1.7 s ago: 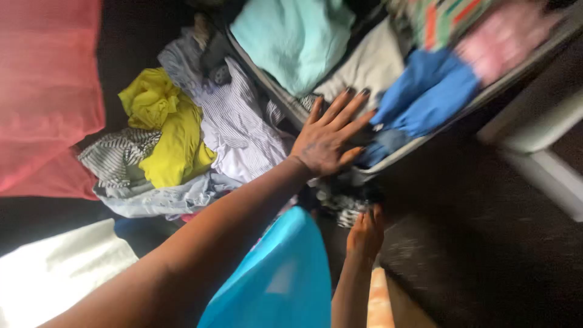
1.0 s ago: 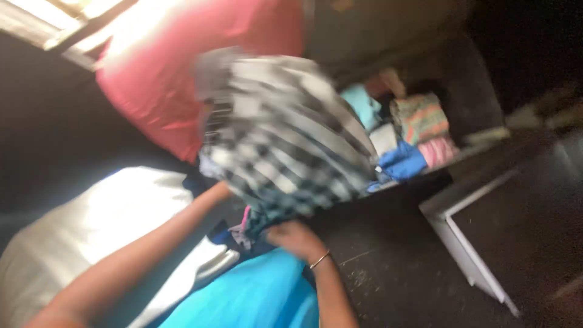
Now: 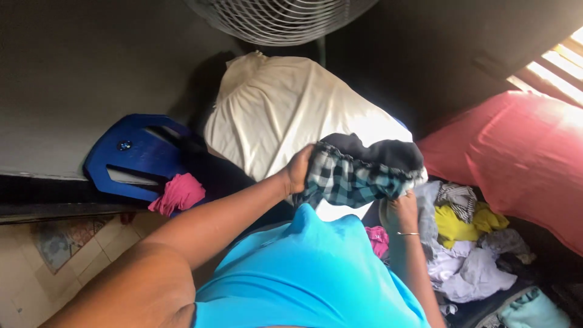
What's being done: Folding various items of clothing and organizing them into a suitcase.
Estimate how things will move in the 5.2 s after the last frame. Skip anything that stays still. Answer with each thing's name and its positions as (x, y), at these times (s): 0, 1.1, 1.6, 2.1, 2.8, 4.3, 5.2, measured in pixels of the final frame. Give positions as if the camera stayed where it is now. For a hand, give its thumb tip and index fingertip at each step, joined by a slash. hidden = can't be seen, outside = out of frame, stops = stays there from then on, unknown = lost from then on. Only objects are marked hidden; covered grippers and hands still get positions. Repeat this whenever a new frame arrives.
black and white checkered garment: (363, 171) (318, 153) (331, 165) (330, 182) (327, 189) (366, 189) (484, 273)
left hand: (325, 143)/(344, 148) (278, 110)/(297, 94) (287, 176)/(293, 168) (291, 202)/(314, 177) (299, 144)/(303, 135) (354, 170)/(371, 175) (502, 275)/(504, 258)
right hand: (392, 189)/(394, 192) (365, 151)/(370, 129) (343, 212)/(355, 194) (361, 211)/(363, 209) (359, 201)/(370, 201) (374, 206)/(382, 194) (482, 304)/(524, 308)

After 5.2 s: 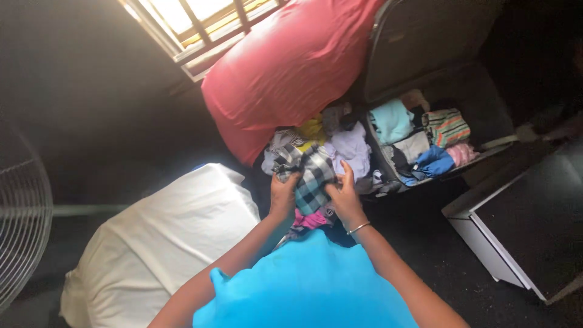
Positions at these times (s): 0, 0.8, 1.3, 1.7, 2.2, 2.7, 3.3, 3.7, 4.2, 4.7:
black and white checkered garment: (308, 175) (421, 122) (419, 109) (417, 108) stops
lavender pinstriped garment: (352, 150) (352, 150) (352, 150) (352, 150) (352, 151) (311, 160) (248, 183) (173, 224) (123, 271) (147, 272)
left hand: (298, 173)/(293, 162) (332, 161)/(329, 159) (324, 165)/(310, 143) (323, 168)/(312, 143) (321, 161)/(312, 141) (312, 162)/(303, 159) (261, 221)/(252, 199) (175, 255)/(171, 226) (125, 292)/(125, 270) (114, 293)/(138, 263)
right hand: (325, 190)/(337, 160) (422, 126)/(436, 117) (415, 110)/(419, 102) unknown

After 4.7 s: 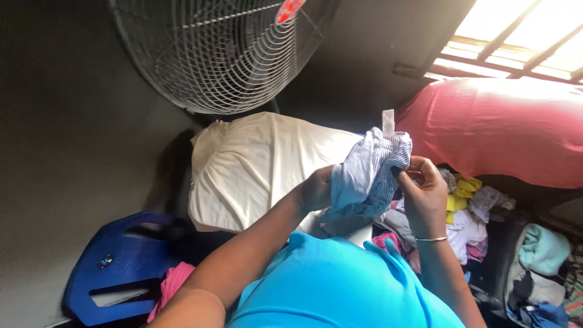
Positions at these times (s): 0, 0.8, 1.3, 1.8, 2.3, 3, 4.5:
lavender pinstriped garment: (366, 178) (425, 188) (412, 193) (340, 160) (336, 156) (322, 204) (337, 198)
left hand: (350, 171)/(375, 167) (412, 165)/(418, 161) (389, 168)/(387, 157) (350, 162)/(346, 141) (336, 183)/(337, 163) (314, 234)/(315, 223) (331, 210)/(326, 193)
right hand: (397, 172)/(399, 163) (450, 189)/(476, 153) (436, 181)/(438, 167) (366, 189)/(370, 149) (350, 157)/(352, 138) (339, 237)/(338, 229) (349, 226)/(371, 205)

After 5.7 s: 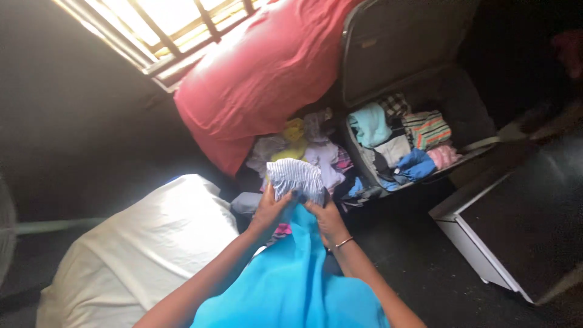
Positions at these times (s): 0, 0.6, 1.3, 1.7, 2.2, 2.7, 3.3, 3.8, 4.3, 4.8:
lavender pinstriped garment: (296, 180) (418, 120) (405, 123) (402, 129) stops
yellow turtleneck top: (291, 150) (291, 150) (291, 150) (282, 155) (279, 154) (237, 191) (165, 255) (166, 268) (174, 267) (163, 269)
left hand: (292, 194)/(285, 175) (321, 183)/(321, 179) (320, 180)/(320, 179) (288, 191)/(289, 188) (258, 222)/(261, 219) (222, 195)/(215, 184) (163, 282)/(173, 275) (161, 291)/(157, 289) (141, 250)/(148, 250) (154, 266)/(147, 251)
right hand: (303, 203)/(307, 184) (414, 128)/(430, 132) (391, 138)/(393, 127) (282, 168)/(290, 148) (290, 143)/(291, 138) (261, 170)/(254, 174) (185, 239)/(189, 222) (188, 260)/(197, 236) (170, 258)/(169, 255) (184, 264)/(184, 259)

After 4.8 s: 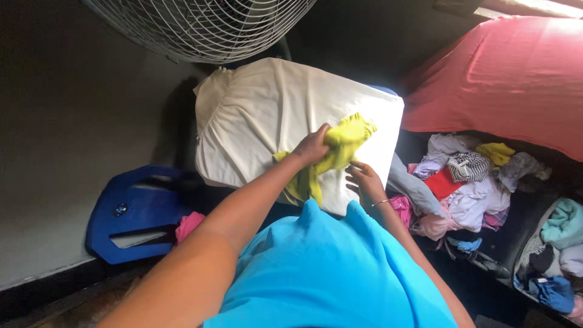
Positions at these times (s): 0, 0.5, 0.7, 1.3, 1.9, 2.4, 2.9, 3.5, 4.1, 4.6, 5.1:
yellow turtleneck top: (330, 155) (361, 148) (362, 150) (351, 147) (322, 151) (325, 158) (327, 139) (321, 157) (340, 160) (343, 172) (345, 160)
left hand: (326, 146)/(330, 129) (356, 161)/(362, 127) (362, 159)/(364, 126) (348, 164)/(356, 158) (339, 152)/(341, 136) (294, 125)/(304, 122) (328, 137)/(334, 122) (323, 149)/(332, 137) (330, 153)/(327, 126) (322, 156)/(341, 142) (339, 147)/(325, 134)
right hand: (351, 170)/(348, 165) (365, 164)/(376, 135) (376, 165)/(380, 145) (375, 153)/(365, 143) (348, 164)/(340, 140) (366, 168)/(369, 155) (332, 166)/(337, 134) (345, 161)/(363, 129) (361, 153)/(378, 130) (377, 156)/(383, 129) (377, 137)/(389, 112)

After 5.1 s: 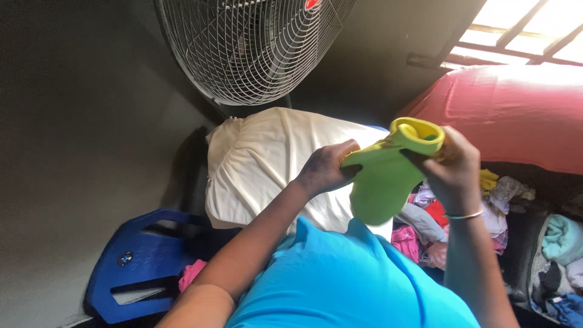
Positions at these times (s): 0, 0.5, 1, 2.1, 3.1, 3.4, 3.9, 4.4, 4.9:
yellow turtleneck top: (387, 169) (385, 169) (400, 177) (347, 170) (361, 151) (341, 198) (351, 204) (358, 190) (416, 192)
left hand: (369, 166)/(354, 158) (369, 180)/(381, 173) (368, 176)/(370, 134) (336, 149)/(365, 150) (355, 170)/(359, 152) (338, 214)/(339, 201) (348, 198)/(326, 197) (352, 191)/(355, 184) (402, 202)/(412, 184)
right hand: (406, 152)/(413, 132) (423, 145)/(432, 134) (430, 157)/(424, 134) (370, 192)/(371, 149) (371, 170)/(378, 158) (354, 228)/(363, 214) (360, 218)/(364, 216) (367, 221)/(365, 212) (404, 212)/(438, 173)

